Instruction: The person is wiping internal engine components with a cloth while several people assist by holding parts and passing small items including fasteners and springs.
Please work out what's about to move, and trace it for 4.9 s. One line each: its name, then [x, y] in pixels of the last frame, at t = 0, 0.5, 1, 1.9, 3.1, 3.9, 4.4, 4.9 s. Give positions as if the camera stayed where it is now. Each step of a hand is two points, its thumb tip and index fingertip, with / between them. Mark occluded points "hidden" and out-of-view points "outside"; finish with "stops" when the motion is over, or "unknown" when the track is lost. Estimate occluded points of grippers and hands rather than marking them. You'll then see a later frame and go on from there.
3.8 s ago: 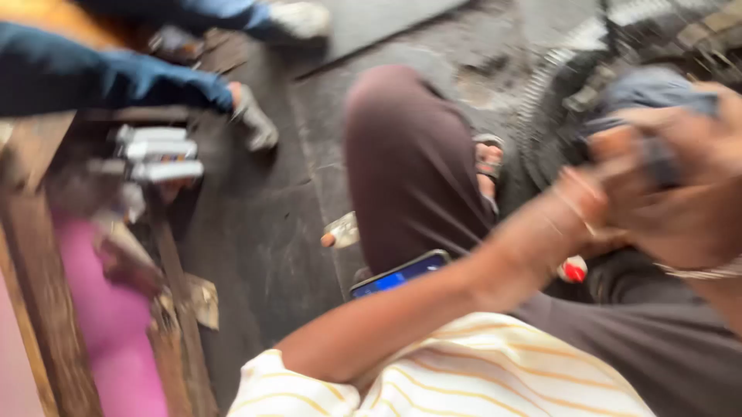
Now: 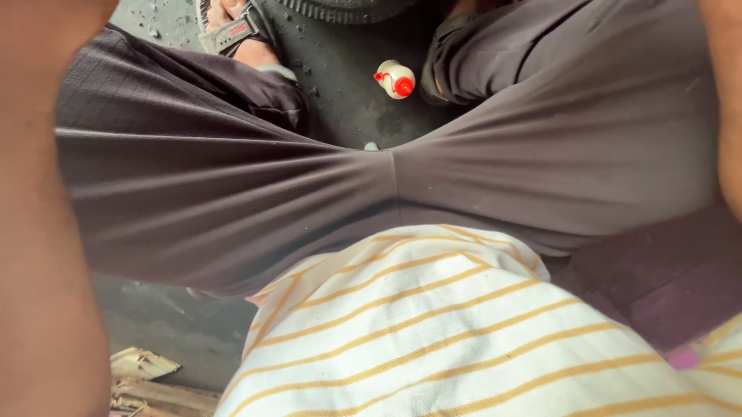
left hand: [270, 126]/[265, 121] [311, 37]/[307, 35] outside outside outside outside outside outside

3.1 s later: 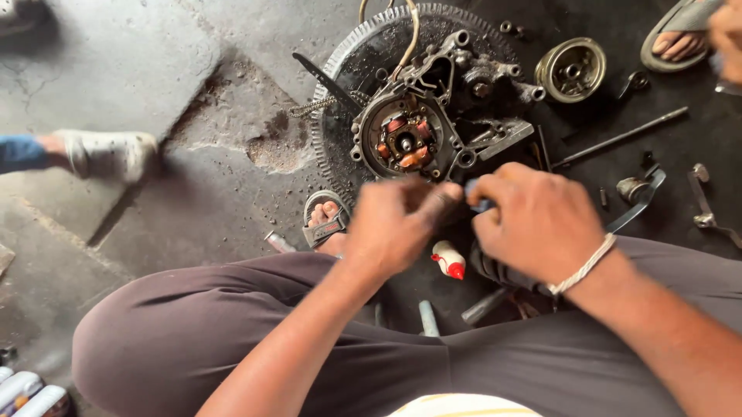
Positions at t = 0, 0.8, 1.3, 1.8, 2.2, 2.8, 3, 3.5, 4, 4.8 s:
blue-grey cloth rag: [477, 195] [457, 212] [451, 199] [448, 198] [449, 192] [447, 199] [445, 203] [441, 200] [442, 206] [445, 207]
engine crankcase with copper stator coils: [431, 118] [434, 125] [431, 129] [432, 134] [429, 134] [427, 135] [428, 133] [427, 126] [424, 120] [431, 129]
left hand: [441, 185]/[440, 193] [416, 174]/[392, 104] [418, 182]/[394, 113] [419, 185]/[394, 116] [417, 182]/[391, 116] [415, 191]/[390, 117] [416, 188]/[392, 113] [415, 184]/[382, 110] [404, 156]/[348, 124] [386, 142]/[354, 128]
right hand: [483, 212]/[471, 197] [427, 216]/[463, 204] [426, 212]/[459, 172] [426, 216]/[461, 149] [433, 207]/[458, 147] [419, 222]/[461, 163] [418, 222]/[465, 150] [423, 214]/[460, 142] [422, 218]/[436, 180] [431, 208]/[443, 195]

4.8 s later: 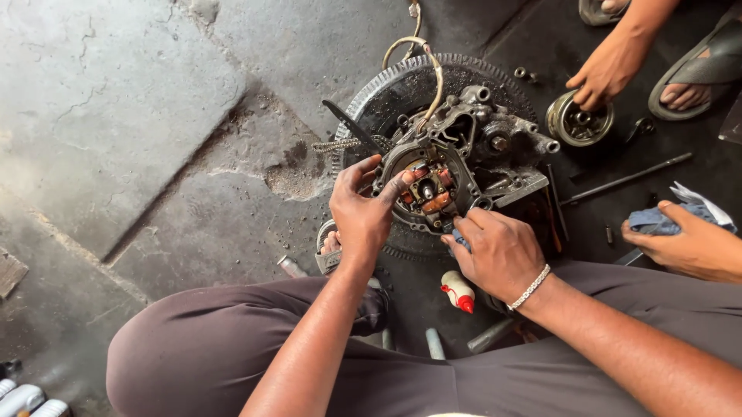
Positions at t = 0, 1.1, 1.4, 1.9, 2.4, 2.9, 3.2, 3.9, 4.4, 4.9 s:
blue-grey cloth rag: [460, 239] [457, 237] [460, 244] hidden hidden hidden hidden [448, 211] [478, 277] [456, 248]
engine crankcase with copper stator coils: [450, 166] [451, 162] [443, 154] [443, 153] [445, 153] [443, 154] [448, 153] [443, 145] stops
left hand: [408, 175]/[376, 159] [411, 168]/[377, 151] [401, 145]/[381, 132] [419, 130]/[397, 115] [429, 133]/[414, 104] [422, 131]/[407, 111] [425, 140]/[408, 105] [450, 255]/[453, 195] [466, 263]/[466, 247] [448, 229]/[442, 218]
right hand: [446, 239]/[459, 227] [446, 247]/[464, 235] [450, 253]/[455, 207] [450, 254]/[450, 208] [447, 251]/[455, 217] [445, 254]/[456, 217] [442, 254]/[456, 216] [463, 216]/[459, 209] [472, 225]/[485, 215] [476, 252]/[483, 213]

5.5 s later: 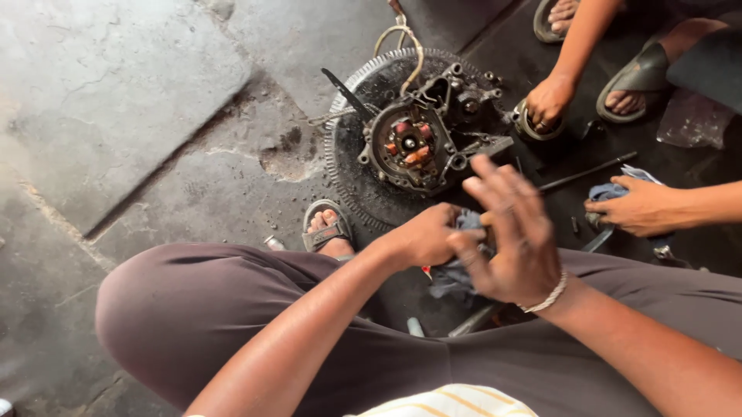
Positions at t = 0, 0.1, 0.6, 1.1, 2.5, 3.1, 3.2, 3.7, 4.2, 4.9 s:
blue-grey cloth rag: [461, 253] [461, 249] [449, 227] [465, 192] [466, 207] [473, 212] [467, 231] [486, 249] [449, 234] [512, 247]
left hand: [478, 236]/[470, 240] [468, 213]/[468, 221] [434, 184]/[451, 191] [451, 179]/[457, 174] [447, 177]/[463, 163] [433, 232]/[428, 215] [441, 266]/[439, 238] [430, 238]/[440, 242] [448, 203]/[470, 218] [533, 245]/[540, 240]
right hand: [455, 232]/[475, 173] [474, 210]/[496, 158] [447, 240]/[458, 203] [497, 157]/[479, 149] [576, 88]/[531, 107] [528, 243]/[546, 237] [533, 254]/[566, 245] [506, 172]/[517, 153] [525, 162]/[510, 143] [341, 289]/[300, 186]

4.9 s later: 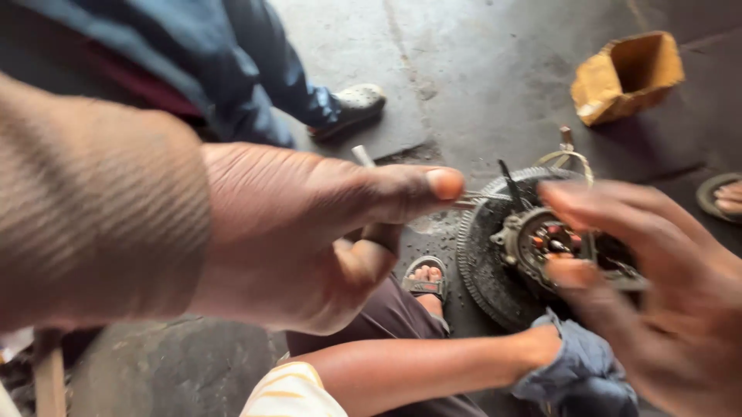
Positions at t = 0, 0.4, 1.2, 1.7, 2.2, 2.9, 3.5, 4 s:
blue-grey cloth rag: [576, 371] [558, 351] [520, 308] [528, 314] [544, 315] [504, 334] [498, 360] [501, 357]
metal L-shaped hex key: hidden [474, 221] [575, 306] [602, 303] [593, 313] [608, 278] [571, 274] [563, 272]
left hand: [598, 380]/[608, 377] outside [548, 319]/[553, 322] [544, 305]/[550, 319] [567, 344]/[580, 316] [541, 368]/[544, 373] [536, 393]/[525, 396] [534, 389]/[525, 390]
right hand: [557, 267]/[568, 197] [506, 255]/[502, 203] [545, 322]/[556, 327] [570, 309]/[569, 311] [560, 329]/[573, 321] [580, 279]/[587, 273] [557, 278]/[564, 267] [555, 280]/[565, 271]

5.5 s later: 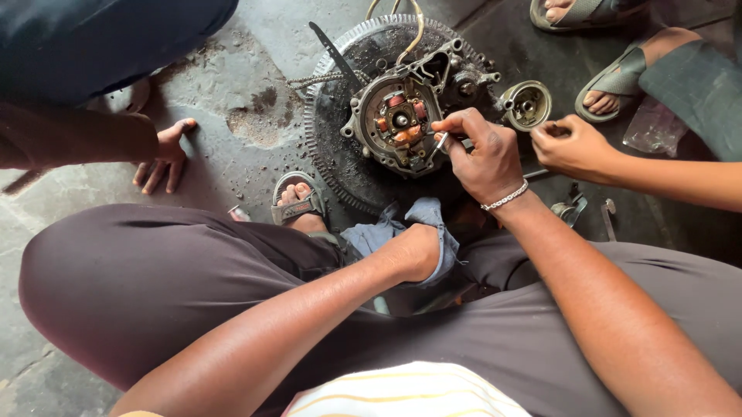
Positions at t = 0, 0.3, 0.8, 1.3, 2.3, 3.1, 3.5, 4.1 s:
blue-grey cloth rag: [403, 235] [402, 236] [399, 235] [405, 234] [407, 236] [404, 243] [423, 243] [421, 236]
metal L-shaped hex key: [441, 142] [432, 145] [426, 135] [422, 136] [426, 142] [433, 146] [417, 149] [424, 138]
left hand: [437, 253]/[430, 257] [437, 253]/[430, 257] [433, 254]/[426, 257] [445, 248]/[432, 250] [431, 252]/[426, 255] [437, 254]/[426, 258] [454, 268]/[456, 268] [456, 238]/[448, 259]
right hand: [444, 135]/[444, 124] [441, 138]/[441, 132] [434, 137]/[421, 115] [430, 134]/[420, 123] [429, 137]/[435, 123] [438, 133]/[438, 129] [421, 155]/[422, 143] [426, 147]/[432, 127]

